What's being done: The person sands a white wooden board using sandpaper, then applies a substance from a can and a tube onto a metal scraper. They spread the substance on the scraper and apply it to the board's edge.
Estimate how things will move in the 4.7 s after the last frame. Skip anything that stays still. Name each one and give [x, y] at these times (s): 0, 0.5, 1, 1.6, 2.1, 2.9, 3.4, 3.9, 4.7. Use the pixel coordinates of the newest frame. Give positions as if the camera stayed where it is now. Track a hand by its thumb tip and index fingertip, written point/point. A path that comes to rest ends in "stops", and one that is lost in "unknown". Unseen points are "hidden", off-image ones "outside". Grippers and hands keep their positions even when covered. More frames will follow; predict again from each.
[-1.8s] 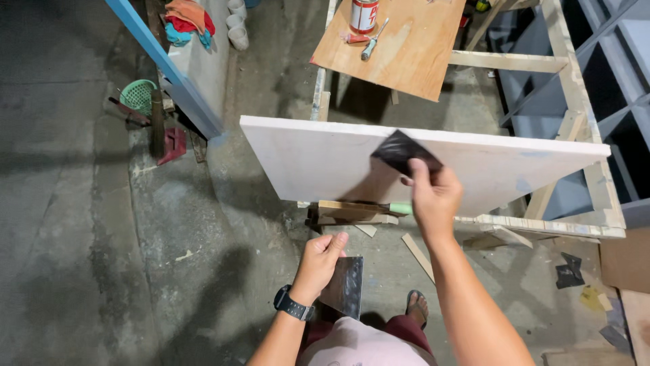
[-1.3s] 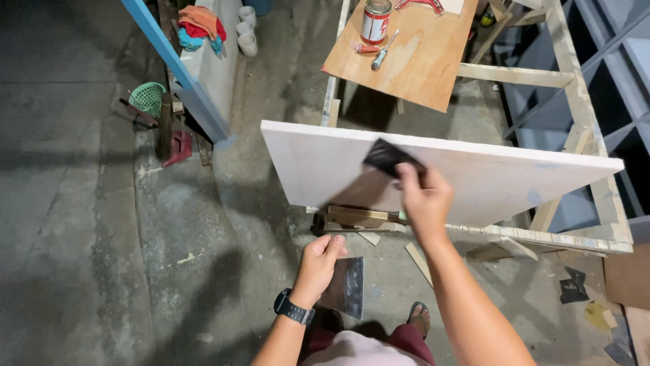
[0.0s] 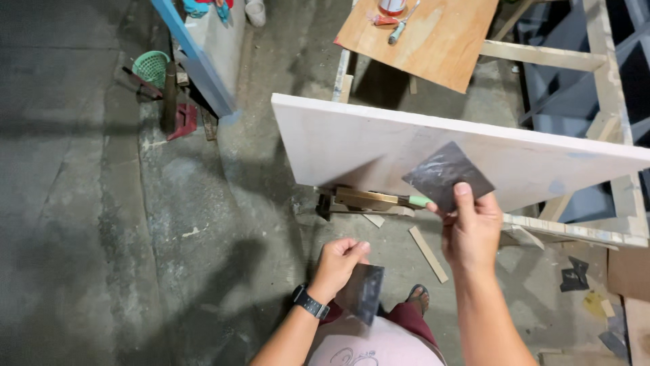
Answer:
dark square metal scraper: [448, 178] [523, 233] [624, 126] [523, 88] [471, 106] [416, 99] [388, 93] [352, 90] [412, 46]
dark square metal scraper: [362, 292] [370, 282] [505, 262] [503, 227] [492, 219] [495, 219] [480, 216] [446, 206] [453, 247]
left hand: [369, 248]/[368, 260] [380, 229]/[384, 245] [505, 205]/[505, 207] [478, 174]/[454, 161] [469, 166]/[426, 156] [466, 170]/[431, 144] [450, 169]/[428, 145] [415, 161]/[383, 140] [428, 187]/[419, 172]
right hand: [462, 190]/[461, 187] [520, 253]/[505, 239] outside/[648, 123] [547, 95]/[516, 71] [498, 121]/[454, 104] [438, 112]/[399, 98] [403, 102]/[370, 99] [371, 101]/[337, 90] [425, 67]/[412, 59]

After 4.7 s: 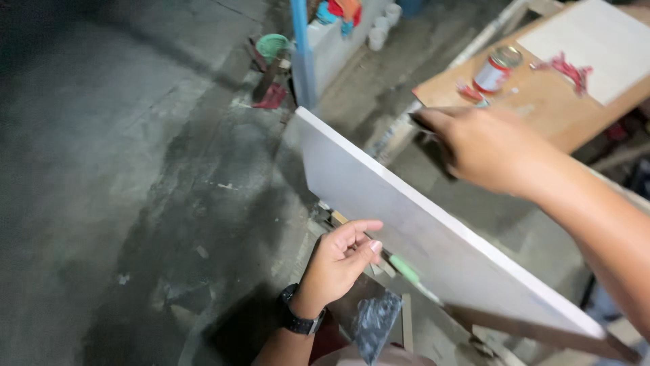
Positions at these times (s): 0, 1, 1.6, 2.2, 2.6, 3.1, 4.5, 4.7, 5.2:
dark square metal scraper: [427, 124] outside [526, 340] outside [565, 355] [504, 342] [566, 342] [568, 340] [523, 330]
dark square metal scraper: [368, 315] outside outside outside outside outside outside outside outside
left hand: [378, 250]/[383, 234] outside outside outside outside outside outside/[503, 325] outside/[501, 323] outside/[491, 324]
right hand: [427, 147]/[426, 136] outside [521, 364]/[533, 343] outside outside/[565, 363] [517, 365]/[512, 360] [575, 359]/[566, 347] [577, 356]/[568, 345] [529, 342]/[521, 335]

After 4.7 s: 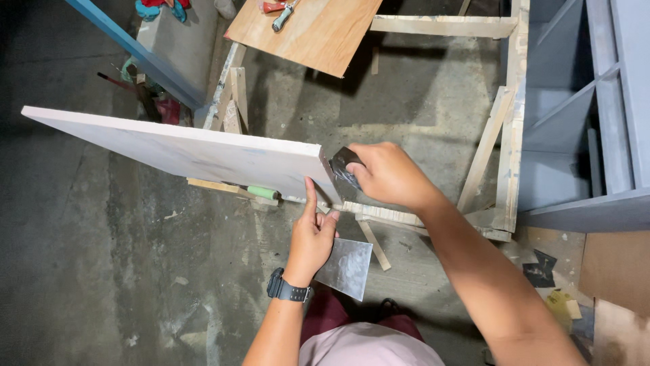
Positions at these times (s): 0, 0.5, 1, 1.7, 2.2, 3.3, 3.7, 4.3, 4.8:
dark square metal scraper: [346, 167] [343, 181] [345, 183] [352, 195] [375, 237] [365, 215] [357, 263] [305, 219] [267, 196]
dark square metal scraper: [345, 267] [344, 268] [339, 265] [338, 266] [345, 252] [330, 275] [337, 282] [295, 317] [245, 265]
left hand: [334, 223]/[306, 185] [334, 226]/[313, 191] [328, 226]/[314, 195] [332, 231]/[327, 213] [351, 229]/[354, 226] [332, 243]/[337, 254] [335, 250]/[337, 249] [279, 289]/[298, 305] [245, 267]/[251, 261]
right hand: [354, 174]/[353, 170] [347, 188]/[348, 186] [349, 188]/[347, 183] [349, 196]/[352, 192] [370, 238]/[369, 230] [369, 216]/[373, 207] [352, 263]/[351, 256] [309, 222]/[310, 218] [276, 191]/[275, 192]

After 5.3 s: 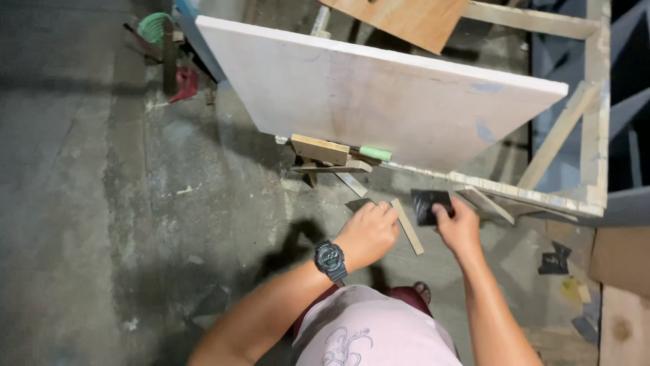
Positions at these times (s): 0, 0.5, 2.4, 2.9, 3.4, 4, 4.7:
dark square metal scraper: [431, 206] [478, 245] [440, 279] [429, 275] [417, 259] [381, 230] [376, 175]
dark square metal scraper: [359, 205] hidden [426, 304] [416, 301] [406, 287] [372, 260] [358, 197]
left hand: [395, 229]/[389, 238] [413, 274]/[412, 275] [421, 292]/[420, 292] [410, 288]/[408, 290] [396, 278]/[395, 278] [361, 248]/[362, 254] [350, 184]/[349, 189]
right hand: [439, 211]/[440, 209] [485, 252]/[484, 242] unknown

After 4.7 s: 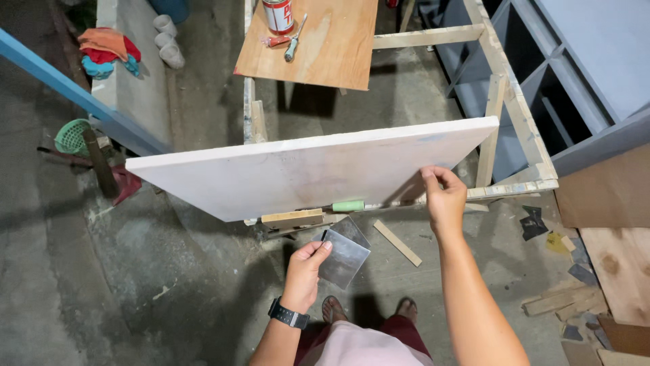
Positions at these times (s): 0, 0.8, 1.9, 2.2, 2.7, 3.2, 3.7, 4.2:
dark square metal scraper: [351, 231] [307, 240] [383, 230] [409, 220] [424, 214] [426, 215] [437, 214] [445, 213]
dark square metal scraper: [342, 259] [306, 269] [379, 253] [394, 243] [412, 239] [415, 239] [426, 237] [434, 236]
left hand: [330, 249]/[331, 255] [294, 262]/[298, 263] [370, 242]/[371, 250] [385, 234]/[388, 234] [403, 230]/[406, 235] [408, 231]/[409, 233] [418, 227]/[419, 234] [426, 227]/[428, 234]
right hand: [426, 178]/[421, 177] [326, 248]/[319, 248] [468, 170]/[485, 144] [489, 165]/[497, 139] [486, 141]/[490, 116] [473, 126]/[480, 134] [479, 118]/[486, 133] [478, 118]/[483, 131]

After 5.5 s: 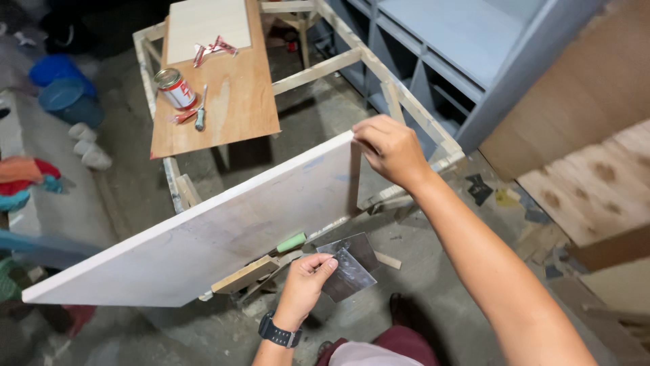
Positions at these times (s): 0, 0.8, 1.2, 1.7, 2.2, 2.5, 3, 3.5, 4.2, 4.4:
dark square metal scraper: [354, 250] [356, 307] outside outside outside outside outside outside outside outside
dark square metal scraper: [346, 274] [339, 333] outside outside outside outside outside outside outside outside
left hand: [336, 267]/[338, 271] [332, 322]/[337, 324] outside outside outside outside outside outside outside outside
right hand: [356, 143]/[356, 142] [375, 267]/[373, 281] outside outside outside outside outside outside outside outside

